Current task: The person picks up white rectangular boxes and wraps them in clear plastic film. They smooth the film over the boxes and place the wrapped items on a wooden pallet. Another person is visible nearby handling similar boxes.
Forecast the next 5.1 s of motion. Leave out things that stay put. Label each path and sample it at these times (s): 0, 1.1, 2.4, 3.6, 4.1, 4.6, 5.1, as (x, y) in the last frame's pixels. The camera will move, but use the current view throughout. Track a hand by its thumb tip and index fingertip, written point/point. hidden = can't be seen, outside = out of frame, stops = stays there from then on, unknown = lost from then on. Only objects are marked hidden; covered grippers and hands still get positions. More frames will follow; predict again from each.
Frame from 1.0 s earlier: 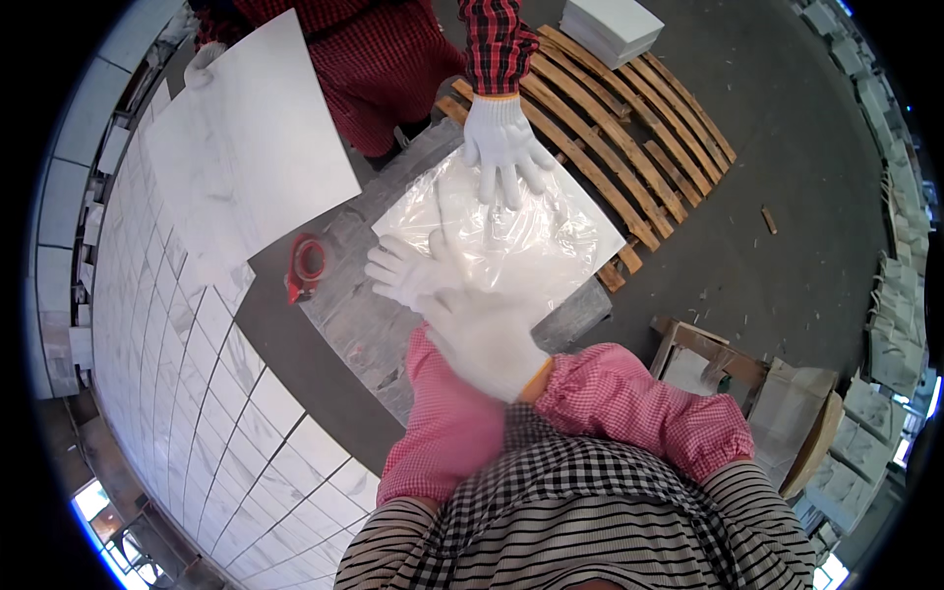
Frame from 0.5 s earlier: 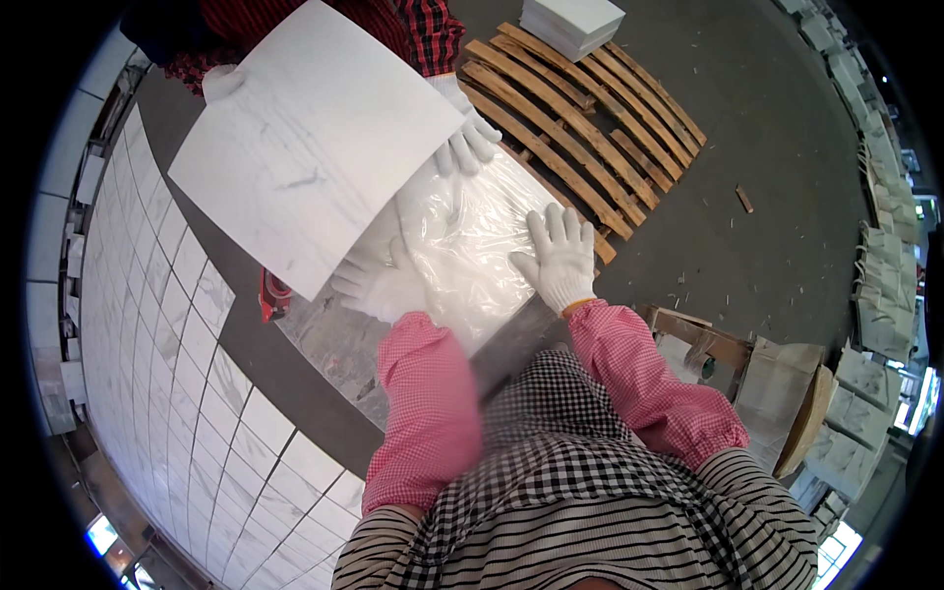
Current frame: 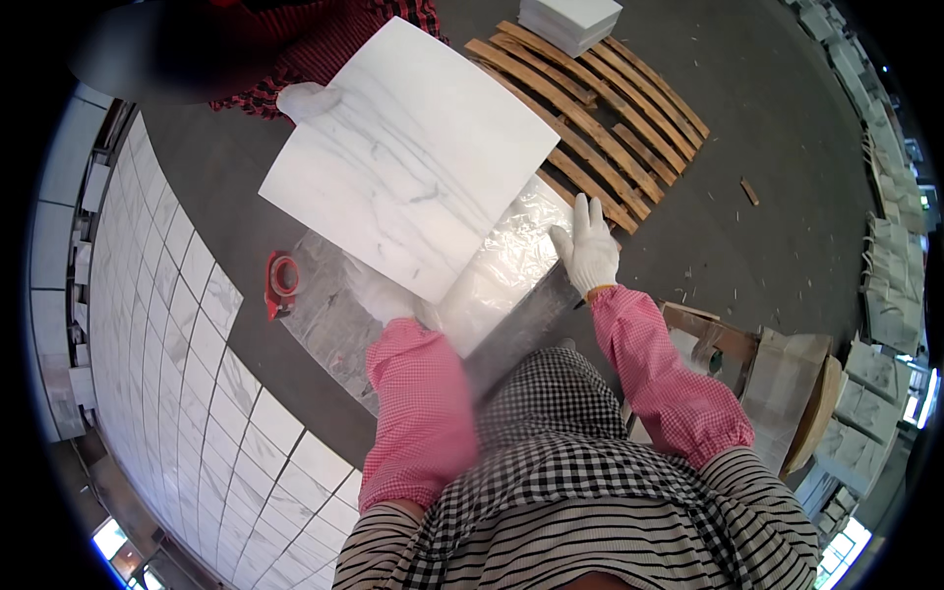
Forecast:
stack of white marble tiles: (475, 265) (466, 242) (432, 244) (268, 449) (239, 558) (262, 567) (299, 469)
left hand: (385, 250)/(356, 242) (363, 275)/(376, 262) (532, 245)/(491, 218) (413, 371)/(369, 343) (311, 406)/(297, 377) (358, 419)/(364, 383) (359, 418)/(368, 383)
right hand: (555, 228)/(580, 196) (596, 208)/(582, 206) (540, 220)/(523, 215) (392, 418)/(392, 331) (363, 434)/(366, 389) (373, 413)/(394, 353) (479, 324)/(454, 314)

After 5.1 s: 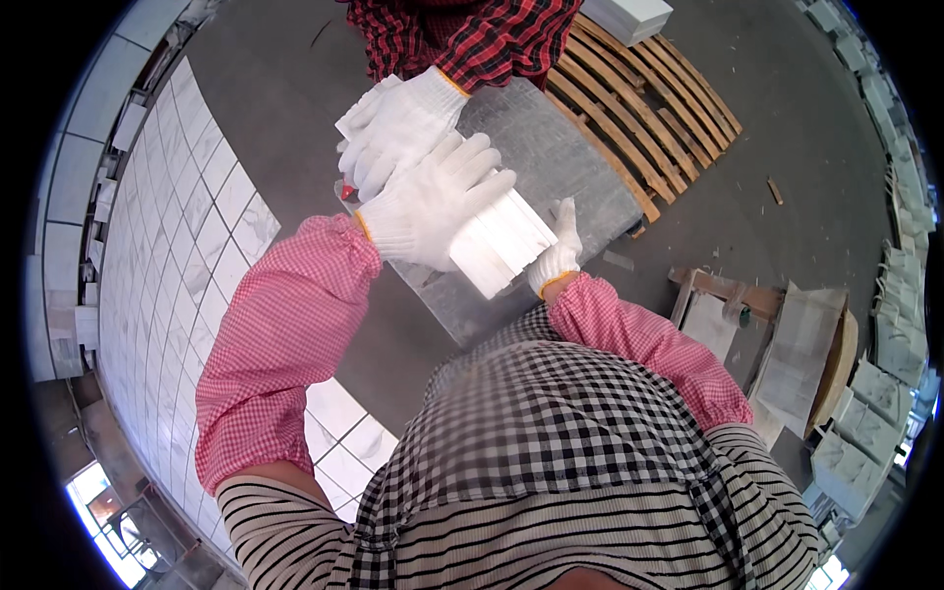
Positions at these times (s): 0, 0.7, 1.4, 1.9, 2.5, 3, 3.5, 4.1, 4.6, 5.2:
stack of white marble tiles: (454, 199) (429, 197) (433, 183) (433, 166) (451, 174) (457, 168) (458, 167) (449, 167) (441, 181) (441, 180)
left hand: (470, 238)/(508, 179) (468, 242)/(497, 182) (471, 246)/(511, 182) (463, 247)/(498, 167) (485, 172)/(486, 129) (490, 168)/(488, 137) (490, 169)/(488, 133) (492, 167)/(488, 131) stops
right hand: (573, 198)/(541, 201) (504, 238)/(526, 178) (478, 267)/(496, 185) (485, 261)/(498, 190) (491, 270)/(498, 190) (491, 268)/(501, 190) (493, 274)/(499, 193) (492, 270)/(502, 187) (484, 267)/(501, 174) (488, 263)/(498, 173)

